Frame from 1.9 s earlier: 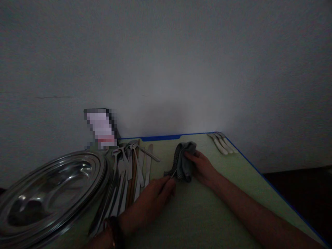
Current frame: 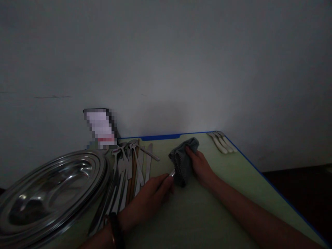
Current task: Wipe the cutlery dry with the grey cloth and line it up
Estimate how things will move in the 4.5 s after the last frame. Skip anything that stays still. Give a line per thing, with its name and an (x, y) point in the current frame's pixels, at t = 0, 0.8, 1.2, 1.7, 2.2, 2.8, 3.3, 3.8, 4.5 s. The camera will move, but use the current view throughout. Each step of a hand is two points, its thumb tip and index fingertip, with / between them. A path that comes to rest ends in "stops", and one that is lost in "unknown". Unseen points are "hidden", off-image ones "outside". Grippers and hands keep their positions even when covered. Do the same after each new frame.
grey cloth: (183, 160) (184, 163) (190, 157) (189, 164) (189, 161) (188, 159) (186, 164) (187, 160) (183, 161)
steel spoon: (173, 174) (172, 171) (180, 171) (179, 174) (180, 169) (179, 170) (178, 178) (176, 166) (176, 175)
left hand: (173, 177)/(172, 192) (171, 175)/(172, 189) (176, 181)/(178, 196) (177, 186)/(179, 199) (175, 182)/(175, 197) (176, 184)/(174, 198) (178, 190)/(174, 208) (173, 176)/(171, 194) (179, 183)/(175, 199)
right hand: (185, 148)/(182, 152) (184, 151)/(183, 149) (196, 140)/(185, 147) (188, 157)/(183, 146) (194, 145)/(187, 143) (189, 145)/(185, 147) (184, 150)/(184, 149) (191, 148)/(190, 151) (186, 148)/(185, 148)

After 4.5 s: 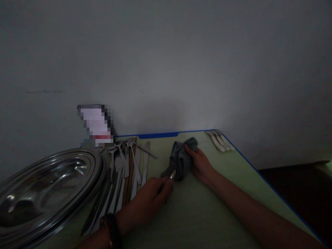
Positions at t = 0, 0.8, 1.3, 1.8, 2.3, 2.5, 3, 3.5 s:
grey cloth: (181, 159) (181, 157) (182, 159) (184, 156) (180, 124) (173, 111) (180, 146) (194, 121)
steel spoon: (174, 173) (174, 176) (174, 176) (170, 172) (147, 125) (146, 124) (145, 139) (167, 127)
left hand: (177, 181)/(173, 197) (176, 183)/(170, 201) (176, 183)/(171, 201) (174, 177)/(171, 192) (131, 134)/(116, 162) (134, 129)/(129, 152) (128, 139)/(125, 158) (159, 129)/(152, 154)
right hand: (184, 146)/(183, 146) (185, 149)/(184, 141) (184, 145)/(182, 146) (186, 142)/(181, 146) (177, 104)/(169, 109) (187, 86)/(169, 90) (164, 133)/(163, 134) (212, 98)/(192, 99)

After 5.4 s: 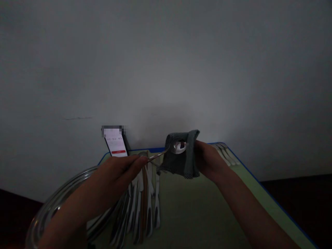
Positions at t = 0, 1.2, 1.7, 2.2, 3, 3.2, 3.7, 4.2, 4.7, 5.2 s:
grey cloth: (182, 156) (178, 155) (179, 158) (181, 158) (195, 184) (195, 177) (186, 153) (194, 147) (184, 156) (179, 190)
steel spoon: hidden (161, 155) (163, 159) (165, 163) (167, 171) (168, 167) (189, 154) (180, 155) (183, 152) (159, 170)
right hand: (188, 141)/(184, 142) (180, 147)/(185, 137) (181, 142)/(176, 143) (185, 140)/(177, 148) (186, 171)/(180, 169) (181, 161)/(180, 158) (197, 139)/(186, 145) (199, 133)/(195, 138) (189, 138)/(185, 148) (168, 180)/(171, 184)

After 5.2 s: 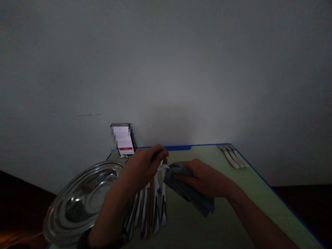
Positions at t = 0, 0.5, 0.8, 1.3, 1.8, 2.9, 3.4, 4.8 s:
grey cloth: (188, 187) (197, 186) (215, 181) (215, 182) (219, 179) (221, 180) (205, 185) (201, 205)
steel spoon: (167, 167) (171, 163) (173, 160) (175, 161) (177, 162) (175, 158) hidden (161, 161)
left hand: (167, 153)/(168, 156) (178, 153)/(179, 158) (155, 142)/(156, 148) (156, 142)/(156, 149) (162, 163)/(166, 146) (153, 139)/(149, 161) (184, 154)/(183, 172) (147, 141)/(146, 153)
right hand: (177, 177)/(179, 182) (183, 173)/(188, 180) (195, 169)/(201, 175) (194, 170)/(198, 176) (198, 167)/(201, 174) (200, 165)/(207, 173) (184, 171)/(197, 181) (191, 190)/(189, 161)

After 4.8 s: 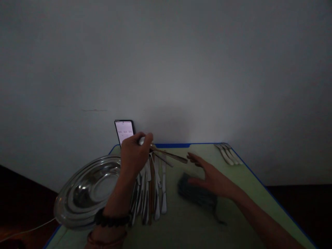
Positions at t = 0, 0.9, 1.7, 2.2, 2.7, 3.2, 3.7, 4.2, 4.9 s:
grey cloth: (198, 194) (204, 191) (204, 193) (191, 183) (188, 176) (187, 173) (189, 168) (195, 163) (188, 156)
steel spoon: (163, 152) (215, 156) (219, 155) (220, 151) stops
steel spoon: (161, 158) (161, 158) (161, 158) (161, 158) (161, 158) (165, 156) hidden hidden (167, 145)
left hand: (151, 135)/(150, 145) (194, 178)/(193, 175) (195, 179)/(194, 175) (167, 168)/(168, 161) (171, 178)/(172, 169) (166, 167)/(168, 162) (168, 164)/(165, 161) (167, 167)/(164, 162) (156, 154)/(162, 150)
right hand: (188, 181)/(188, 156) (218, 160)/(213, 154) (215, 160)/(213, 156) (180, 178)/(179, 163) (180, 165)/(179, 159) (179, 162)/(178, 158) (186, 156)/(181, 154) (195, 151)/(187, 150) (191, 146)/(186, 150)

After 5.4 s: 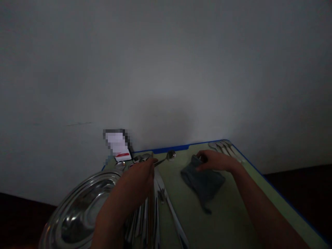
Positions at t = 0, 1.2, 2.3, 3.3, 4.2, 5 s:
grey cloth: (202, 181) (195, 166) (204, 140) (195, 174) (192, 153) (199, 148)
steel spoon: (162, 160) (171, 166) (173, 161) (167, 173) (199, 148) (199, 165)
left hand: (153, 169)/(160, 166) (158, 172)/(167, 165) (156, 168)/(157, 180) (159, 174)/(155, 191) (186, 163)/(190, 176) (182, 173)/(185, 181)
right hand: (198, 169)/(197, 162) (190, 162)/(185, 158) (205, 133)/(203, 134) (187, 167)/(178, 154) (201, 137)/(189, 141) (214, 133)/(203, 143)

